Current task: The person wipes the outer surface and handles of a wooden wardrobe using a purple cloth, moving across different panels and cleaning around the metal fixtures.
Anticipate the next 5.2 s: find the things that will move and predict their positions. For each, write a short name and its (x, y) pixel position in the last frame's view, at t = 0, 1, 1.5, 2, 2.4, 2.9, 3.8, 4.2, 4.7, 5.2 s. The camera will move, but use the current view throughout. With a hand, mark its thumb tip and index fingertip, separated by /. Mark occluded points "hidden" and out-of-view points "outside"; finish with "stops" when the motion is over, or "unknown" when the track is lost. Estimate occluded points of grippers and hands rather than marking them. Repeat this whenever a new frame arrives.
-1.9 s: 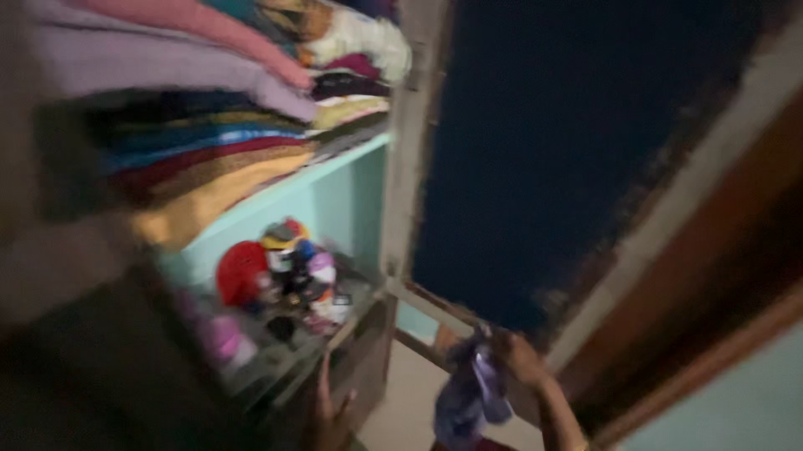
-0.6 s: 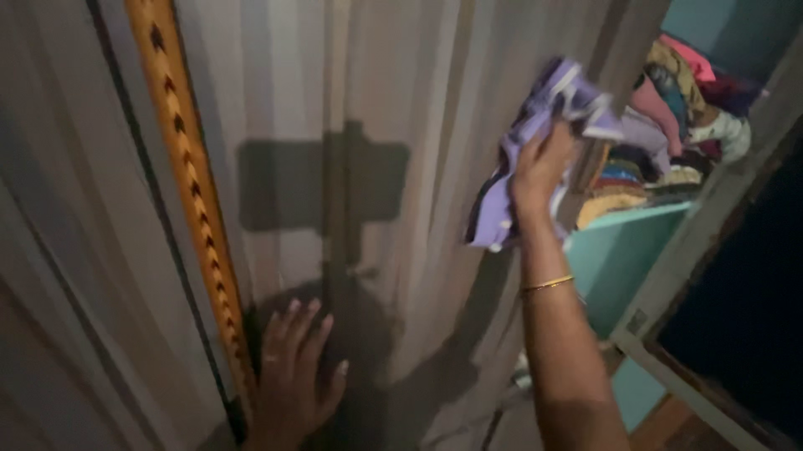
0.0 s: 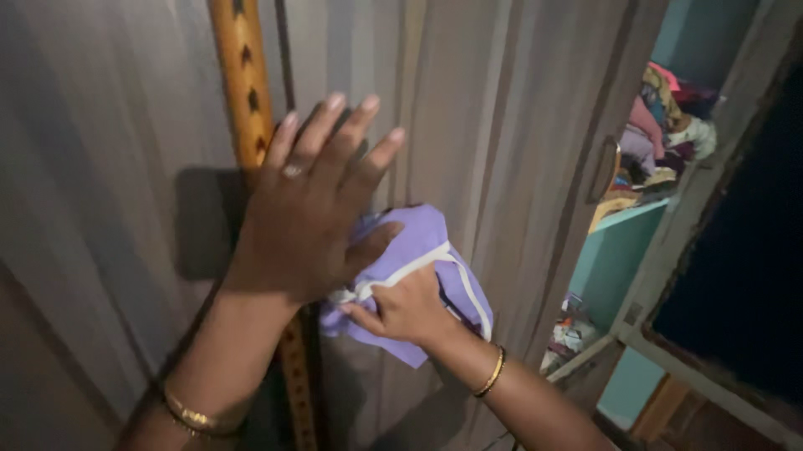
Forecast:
purple cloth with white trim: (412, 273) (414, 174) (437, 237) (560, 100) (498, 200) (579, 118) (596, 164) (575, 220) (555, 248) (526, 187)
left hand: (406, 226)/(394, 133) (318, 207)/(343, 60) (459, 185)/(460, 71) (451, 166)/(460, 75) (446, 221)/(460, 133) (426, 222)/(436, 136) (414, 221)/(422, 134) (408, 220)/(415, 133) (422, 221)/(430, 131) (477, 213)/(491, 121)
right hand: (346, 304)/(348, 254) (347, 167)/(371, 112) (386, 227)/(402, 182) (542, 64)/(572, 37) (465, 191)/(495, 148) (575, 91)/(600, 71) (613, 132)/(627, 131) (588, 193)/(606, 190) (561, 221)/(580, 218) (504, 176)/(538, 158)

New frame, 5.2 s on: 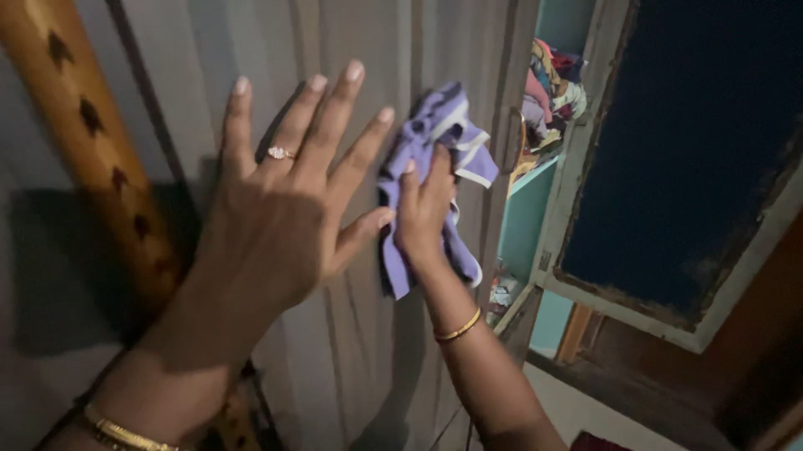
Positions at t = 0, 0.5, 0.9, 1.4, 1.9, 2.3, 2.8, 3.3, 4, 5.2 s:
purple cloth with white trim: (434, 169) (365, 279) (356, 351) (454, 228) (395, 340) (397, 328) (474, 261) (478, 252) (479, 252) (350, 417)
left hand: (389, 212)/(385, 114) (411, 197)/(407, 102) (414, 219)/(412, 150) (403, 243)/(401, 190) (399, 244)/(401, 195) (383, 268)/(404, 216) (380, 267)/(399, 222) (400, 284)/(430, 221) (378, 292)/(408, 217) (403, 259)/(417, 217)
right hand: (411, 162)/(440, 138) (295, 300)/(311, 242) (311, 392)/(309, 339) (436, 227)/(460, 205) (370, 350)/(382, 311) (369, 341)/(380, 298) (473, 244)/(485, 235) (487, 227)/(497, 222) (484, 237)/(496, 226) outside/(300, 424)

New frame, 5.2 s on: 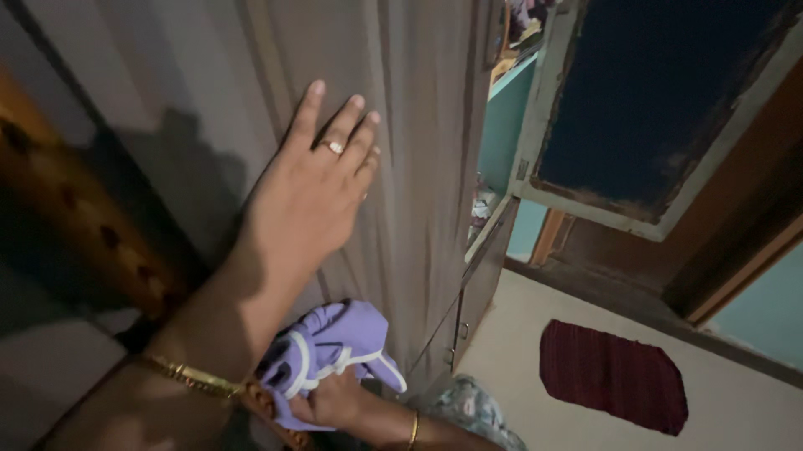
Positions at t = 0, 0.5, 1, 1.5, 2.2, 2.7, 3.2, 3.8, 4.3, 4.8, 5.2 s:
purple cloth with white trim: (329, 353) (337, 333) (434, 227) (375, 325) (325, 307) (348, 349) (348, 353) (404, 247) (397, 258) (444, 193) (449, 146)
left hand: (361, 189)/(373, 141) (373, 198)/(377, 148) (364, 213)/(373, 165) (370, 242)/(384, 200) (299, 382)/(271, 327) (329, 360)/(311, 307) (328, 366)/(313, 312) (320, 352)/(309, 311) (388, 319)/(386, 289) (394, 292)/(388, 261) (388, 296)/(380, 267)
right hand: (286, 391)/(278, 366) (288, 370)/(277, 325) (426, 222)/(440, 203) (352, 333)/(355, 298) (281, 344)/(286, 303) (310, 367)/(295, 352) (298, 376)/(293, 342) (394, 238)/(411, 216) (379, 257)/(393, 242) (446, 177)/(457, 166) (448, 135)/(462, 120)

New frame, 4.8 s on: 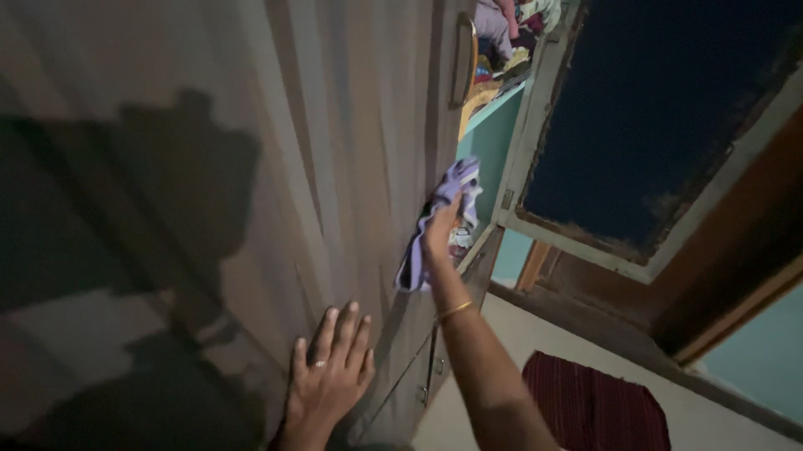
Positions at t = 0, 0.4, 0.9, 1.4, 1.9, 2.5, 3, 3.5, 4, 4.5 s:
purple cloth with white trim: (442, 219) (449, 170) (425, 289) (422, 339) (420, 344) (413, 318) (387, 384) (399, 279) (283, 271) (287, 404)
left hand: (368, 351)/(364, 316) (363, 352)/(357, 318) (352, 358)/(345, 327) (349, 372)/(344, 339) (366, 360)/(363, 329) (357, 394)/(362, 358) (302, 424)/(294, 391) (334, 422)/(328, 379) outside/(237, 412) outside/(192, 405)
right hand: (444, 203)/(457, 189) (448, 159)/(466, 142) (424, 283)/(442, 265) (423, 319)/(428, 317) (423, 318)/(424, 316) (404, 299)/(411, 283) (393, 348)/(394, 343) (374, 292)/(400, 266) (233, 312)/(251, 265) (245, 438)/(263, 388)

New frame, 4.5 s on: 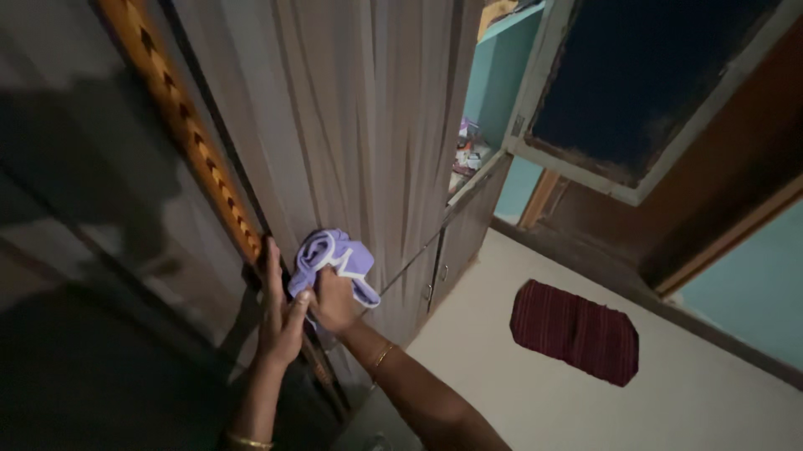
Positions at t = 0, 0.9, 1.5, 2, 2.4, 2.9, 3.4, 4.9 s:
purple cloth with white trim: (333, 266) (359, 356) (390, 243) (388, 285) (375, 331) (397, 236) (377, 337) (353, 235)
left hand: (303, 291)/(270, 245) (363, 301)/(360, 258) (356, 289)/(352, 248) (356, 295)/(348, 254) (359, 301)/(352, 257) (361, 304)/(352, 257) (360, 306)/(353, 257) (356, 315)/(339, 264)
right hand: (301, 286)/(314, 253) (355, 326)/(356, 318) (367, 237)/(382, 227) (376, 274)/(381, 261) (335, 307)/(348, 295) (371, 233)/(389, 218) (381, 309)/(357, 299) (320, 238)/(334, 211)

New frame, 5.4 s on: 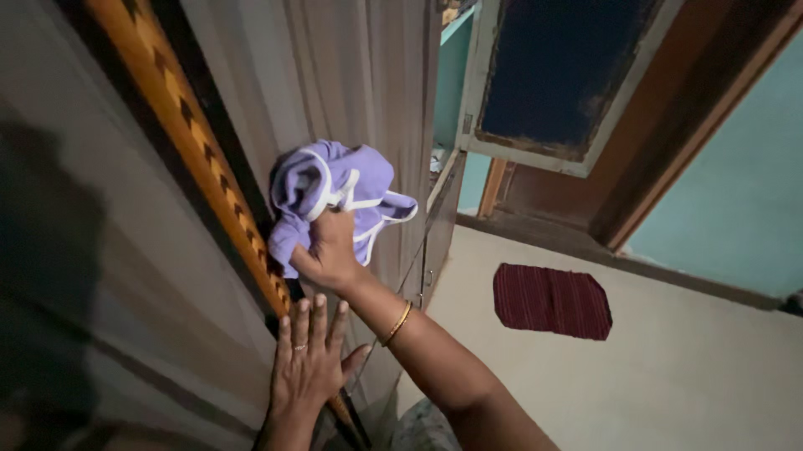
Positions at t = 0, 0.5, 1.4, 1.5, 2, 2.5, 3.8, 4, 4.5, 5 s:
purple cloth with white trim: (335, 200) (337, 259) (343, 271) (336, 253) (368, 109) (337, 150) outside outside (228, 28) outside
left hand: (367, 344)/(341, 302) (358, 352)/(328, 311) (351, 358)/(325, 314) (351, 358)/(324, 313) (348, 358)/(324, 311) (365, 360)/(345, 321) (337, 304)/(282, 261) (339, 299)/(289, 255) (334, 295)/(279, 255) (337, 287)/(299, 250)
right hand: (287, 239)/(294, 199) (297, 296)/(301, 261) (300, 311)/(301, 280) (297, 291)/(297, 264) (327, 114)/(348, 83) (287, 182)/(287, 156) unknown

